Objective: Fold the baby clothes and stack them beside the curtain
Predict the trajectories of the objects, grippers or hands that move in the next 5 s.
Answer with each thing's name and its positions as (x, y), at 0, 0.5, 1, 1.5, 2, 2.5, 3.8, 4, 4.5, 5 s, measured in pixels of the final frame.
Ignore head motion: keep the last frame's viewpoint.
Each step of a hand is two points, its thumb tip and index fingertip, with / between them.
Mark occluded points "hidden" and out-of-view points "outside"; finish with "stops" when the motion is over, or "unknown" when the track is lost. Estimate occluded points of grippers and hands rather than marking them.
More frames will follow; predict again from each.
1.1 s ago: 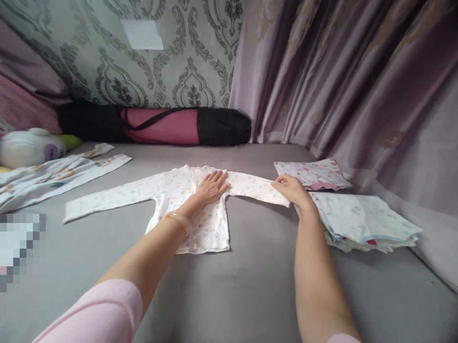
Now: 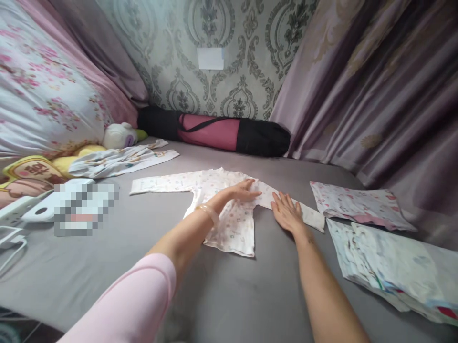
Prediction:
white patterned long-sleeved baby shirt: (225, 209) (222, 208) (218, 208) (217, 205) (218, 206) (212, 207) (215, 206) (213, 207) (215, 206) (224, 206)
left hand: (261, 195)/(255, 181) (187, 209)/(179, 217) (189, 231)/(174, 236) (182, 220)/(175, 222) (179, 227)/(168, 233) (194, 194)/(188, 202) (191, 193)/(190, 189) (190, 192)/(189, 188) (191, 192)/(189, 190) (229, 210)/(231, 214)
right hand: (274, 202)/(274, 194) (273, 202)/(273, 193) (253, 235)/(260, 245) (255, 237)/(257, 240) (260, 240)/(256, 242) (219, 223)/(222, 207) (192, 205)/(203, 191) (175, 221)/(186, 203) (156, 263)/(147, 259) (267, 208)/(263, 206)

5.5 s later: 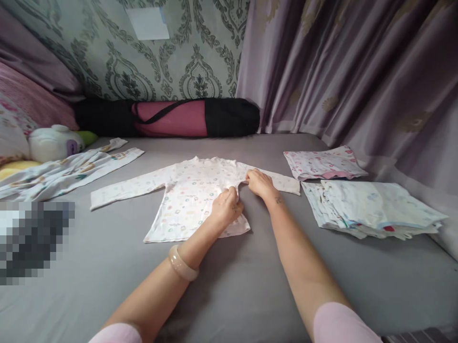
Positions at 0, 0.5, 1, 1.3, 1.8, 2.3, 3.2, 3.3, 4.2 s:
left hand: (238, 204)/(238, 198) (255, 218)/(254, 218) (223, 287)/(238, 265) (147, 242)/(158, 237) (53, 247)/(45, 242) (121, 233)/(121, 226) (152, 232)/(145, 242) (153, 232)/(144, 243) (158, 220)/(147, 231)
right hand: (249, 179)/(245, 180) (246, 174)/(239, 174) (215, 194)/(216, 180) (219, 214)/(211, 199) (223, 247)/(209, 231) (218, 203)/(215, 188) (205, 291)/(193, 255) (207, 294)/(195, 263) (265, 192)/(262, 195)

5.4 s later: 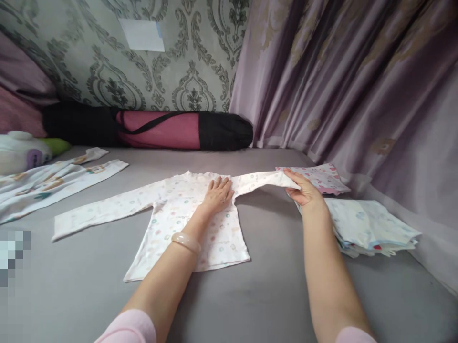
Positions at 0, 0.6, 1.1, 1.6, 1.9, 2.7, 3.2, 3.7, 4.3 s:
left hand: (232, 192)/(231, 182) (237, 196)/(233, 182) (195, 176)/(199, 178) (184, 170)/(183, 179) (183, 177)/(171, 174) (184, 187)/(179, 182) (178, 185)/(179, 181) (181, 179)/(181, 178) (201, 187)/(189, 183)
right hand: (282, 172)/(286, 170) (226, 156)/(228, 151) (207, 158)/(211, 155) (226, 177)/(227, 175) (225, 202)/(223, 189) (229, 197)/(232, 194) (231, 178)/(230, 177) (212, 183)/(209, 181) (212, 191)/(223, 180)

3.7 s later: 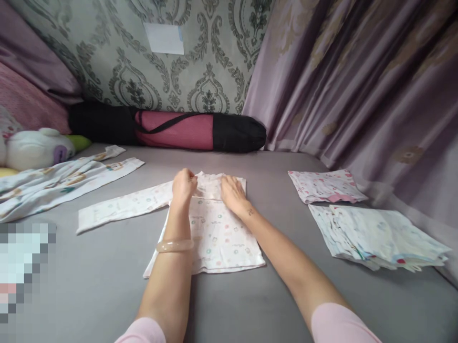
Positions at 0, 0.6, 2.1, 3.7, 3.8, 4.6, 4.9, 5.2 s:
left hand: (196, 180)/(195, 179) (214, 188)/(202, 184) (122, 198)/(116, 196) (104, 208)/(92, 215) (103, 205)/(92, 212) (145, 159)/(149, 157) (164, 163)/(169, 164) (165, 163)/(175, 163)
right hand: (226, 185)/(222, 183) (225, 193)/(236, 183) (206, 193)/(211, 181) (202, 181)/(210, 172) (194, 182)/(201, 172) (174, 190)/(182, 177) (195, 183)/(193, 173) (207, 184)/(198, 183)

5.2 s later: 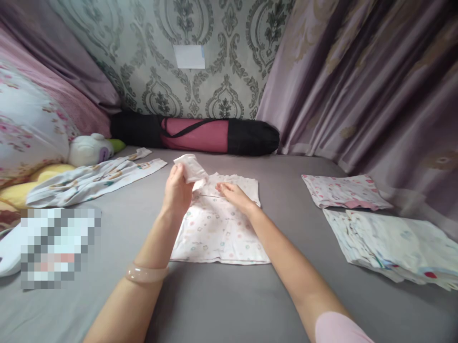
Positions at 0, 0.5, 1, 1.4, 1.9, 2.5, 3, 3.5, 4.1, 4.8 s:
left hand: (189, 162)/(196, 162) (197, 187)/(200, 182) (206, 198)/(201, 188) (208, 198)/(201, 188) (202, 199)/(200, 185) (197, 202)/(209, 190) (194, 203)/(198, 191) (188, 205)/(191, 195) (198, 198)/(206, 191) (215, 189)/(211, 181)
right hand: (221, 183)/(214, 183) (246, 176)/(226, 184) (246, 182)/(244, 179) (249, 184)/(253, 173) (247, 184)/(246, 175) (225, 192)/(226, 182) (202, 190)/(202, 181) (190, 185)/(192, 176) (211, 191)/(214, 181) (224, 196)/(230, 184)

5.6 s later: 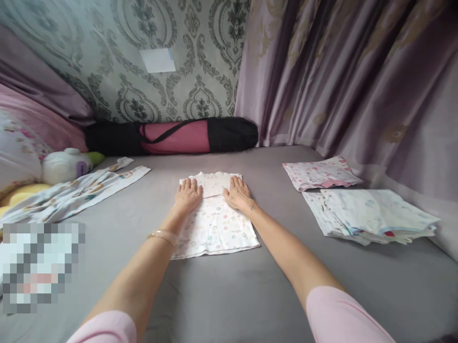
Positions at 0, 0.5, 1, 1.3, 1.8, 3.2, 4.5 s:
left hand: (200, 186)/(195, 181) (203, 185)/(196, 179) (203, 186)/(197, 178) (207, 189)/(203, 180) (207, 201)/(205, 190) (211, 241)/(212, 220) (159, 255)/(166, 249)
right hand: (225, 189)/(232, 178) (222, 182)/(229, 173) (221, 183)/(226, 173) (212, 187)/(213, 177) (210, 201)/(209, 189) (214, 248)/(208, 229) (254, 247)/(248, 242)

